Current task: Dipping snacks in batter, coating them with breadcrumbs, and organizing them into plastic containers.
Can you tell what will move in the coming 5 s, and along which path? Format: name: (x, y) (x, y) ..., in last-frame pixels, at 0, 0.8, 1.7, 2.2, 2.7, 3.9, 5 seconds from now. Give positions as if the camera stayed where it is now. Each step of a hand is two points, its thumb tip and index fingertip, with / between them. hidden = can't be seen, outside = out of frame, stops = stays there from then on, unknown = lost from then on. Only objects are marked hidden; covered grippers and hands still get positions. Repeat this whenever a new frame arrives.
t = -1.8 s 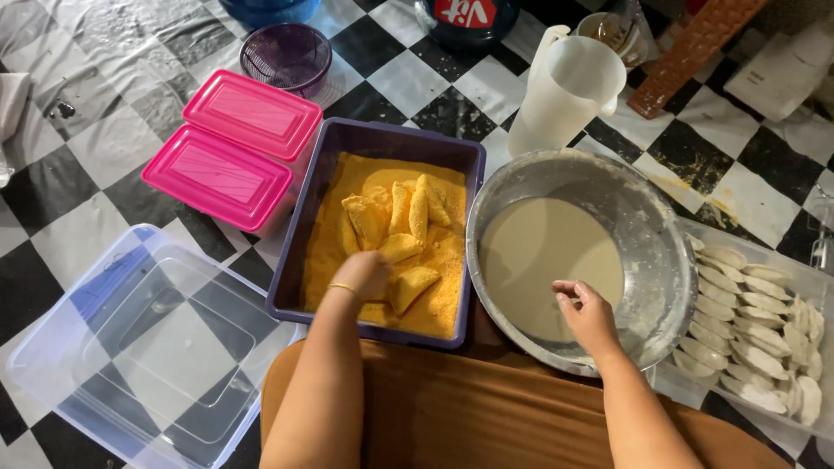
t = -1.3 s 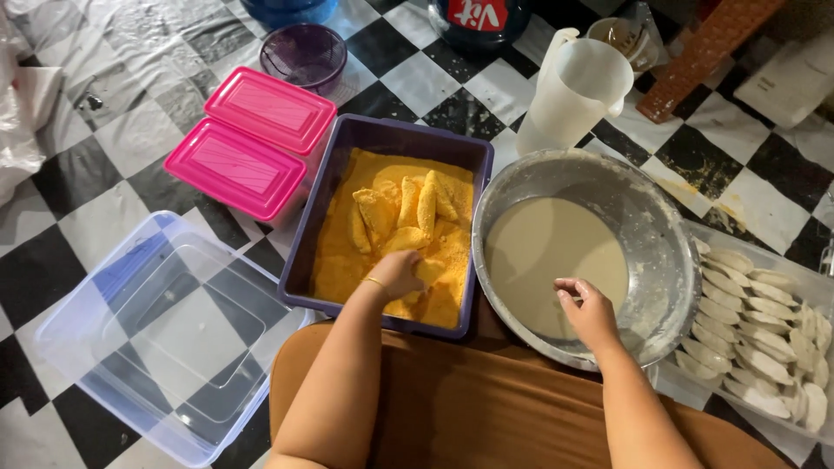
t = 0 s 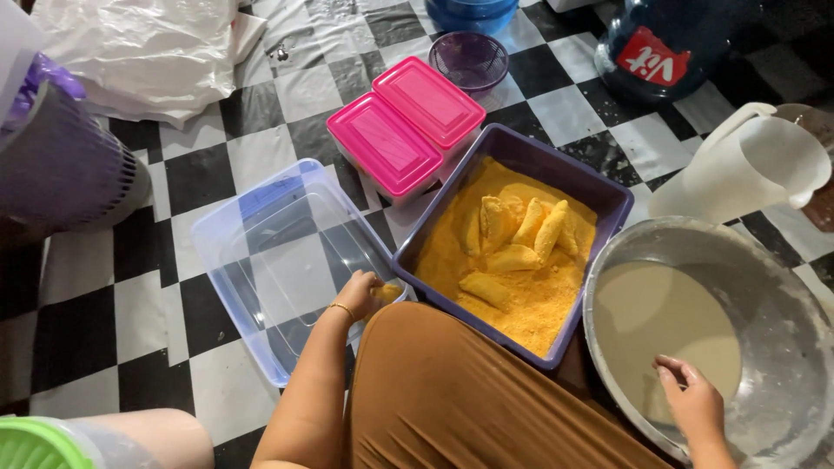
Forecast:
breaded crescent snack: (486, 289) (495, 305) (363, 233) (368, 273) stops
breaded crescent snack: (513, 259) (513, 259) (513, 259) (513, 259) (513, 259) (517, 263) (362, 258)
left hand: (381, 305)/(380, 287) (482, 313)/(486, 300) (363, 251)/(363, 227) (364, 285)/(361, 269) (452, 228)/(454, 221) (513, 276)/(518, 260) (361, 263)/(351, 248)
right hand: (664, 375)/(660, 365) (661, 380)/(657, 368) (657, 375)/(654, 368) (657, 379)/(656, 373) (651, 377)/(646, 366) (647, 382)/(646, 371) (645, 379)/(643, 371)

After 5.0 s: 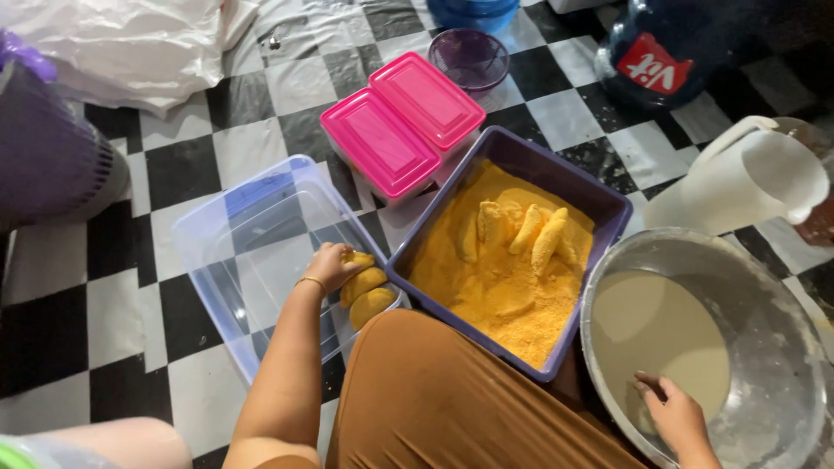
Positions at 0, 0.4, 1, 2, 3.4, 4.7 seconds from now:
breaded crescent snack: (467, 237) (470, 236) (475, 233) (328, 238) (342, 246) (342, 246)
breaded crescent snack: (490, 224) (490, 224) (490, 224) (490, 224) (489, 243) (375, 187)
left hand: (357, 266)/(346, 250) (487, 217)/(472, 200) (481, 252)/(487, 237) (331, 249)/(317, 231) (495, 265)/(485, 235) (380, 208)/(366, 181)

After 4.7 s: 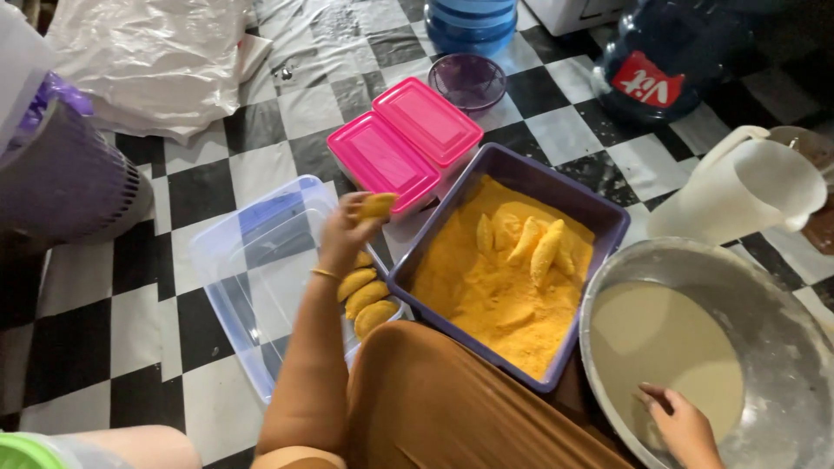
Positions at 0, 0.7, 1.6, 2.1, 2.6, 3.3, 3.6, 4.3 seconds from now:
breaded crescent snack: (374, 206) (334, 244) stops
breaded crescent snack: (485, 234) (485, 234) (485, 229) (487, 228) (420, 205) (328, 231) (320, 235) (320, 235)
breaded crescent snack: (508, 229) (508, 229) (508, 229) (508, 229) (508, 229) (508, 229) (508, 229) (462, 226)
left hand: (380, 225)/(366, 200) (331, 253)/(326, 242) (490, 234)/(474, 224) (484, 243)/(488, 227) (418, 223)/(412, 201) (325, 237)/(316, 223) (370, 200)/(365, 187) (472, 231)/(468, 236)

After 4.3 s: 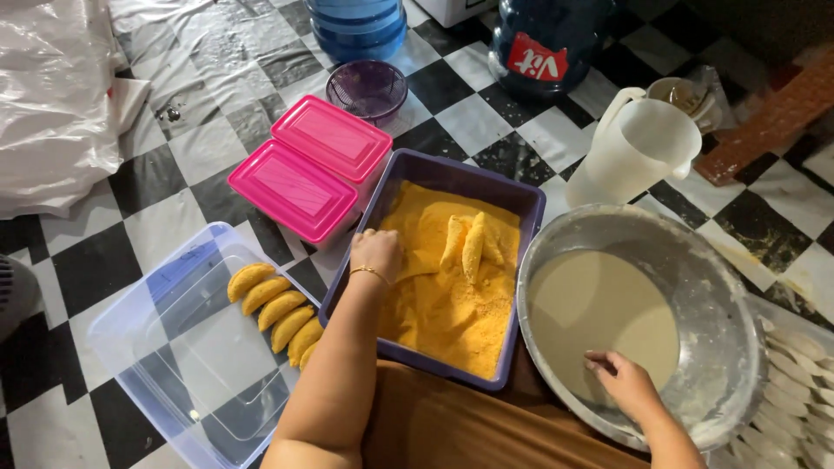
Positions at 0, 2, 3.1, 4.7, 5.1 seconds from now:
breaded crescent snack: (388, 238) (231, 263) (230, 270) stops
breaded crescent snack: (452, 242) (452, 242) (446, 247) (215, 256) (217, 258)
left hand: (395, 244)/(393, 249) (224, 276)/(212, 259) (445, 262)/(448, 243) (208, 260)/(200, 258) (269, 218)/(256, 207)

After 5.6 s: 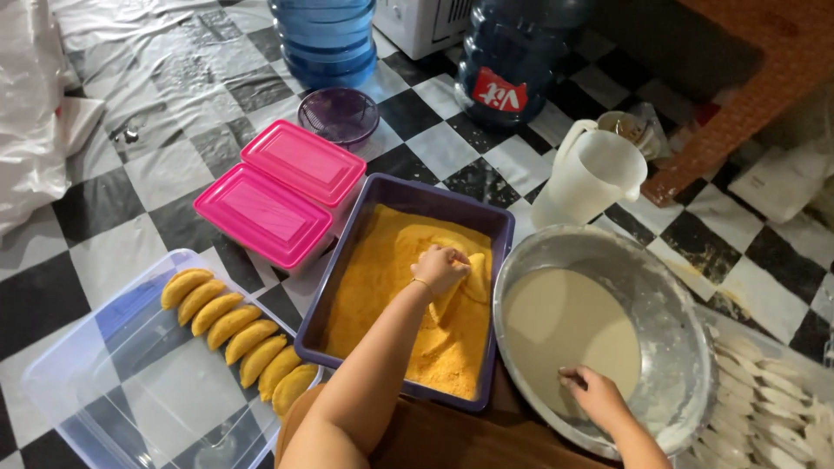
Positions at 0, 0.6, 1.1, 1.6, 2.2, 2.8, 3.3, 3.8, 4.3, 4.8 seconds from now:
breaded crescent snack: (478, 274) (452, 271) (409, 251) (211, 350) (259, 429) (256, 437) stops
breaded crescent snack: (443, 298) (443, 298) (443, 298) (443, 298) (443, 298) (443, 298) (394, 316) (390, 287) (243, 349) (243, 410)
left hand: (466, 269)/(464, 264) (447, 289)/(448, 267) (409, 263)/(416, 235) (236, 368)/(227, 344) (260, 442)/(254, 421) (385, 281)/(389, 283) (388, 312)/(392, 302) (395, 291)/(389, 278) (255, 359)/(245, 339) (248, 412)/(239, 401)

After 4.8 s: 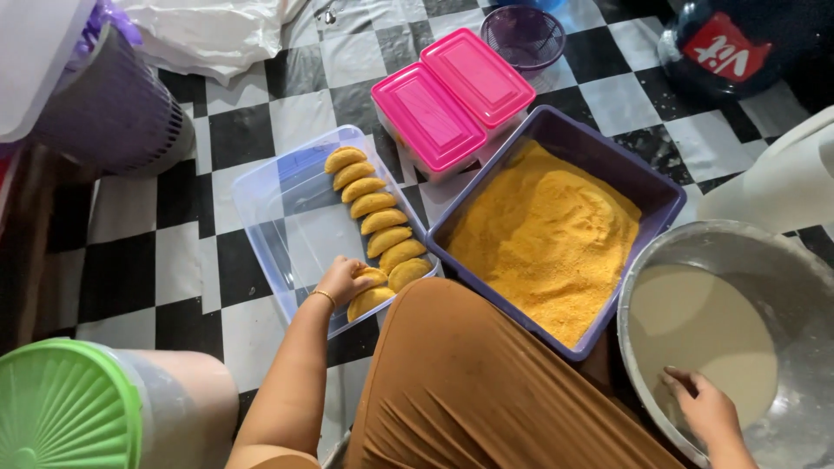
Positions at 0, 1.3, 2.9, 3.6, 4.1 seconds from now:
breaded crescent snack: hidden (572, 246) (355, 259) (369, 260) (380, 260)
left hand: (370, 282)/(364, 271) (562, 248)/(580, 231) (351, 273)/(348, 251) (423, 274)/(415, 237) unknown
right hand: (671, 383)/(669, 378) (668, 390)/(665, 380) (672, 384)/(674, 381) (672, 391)/(669, 383) (742, 379)/(744, 368)

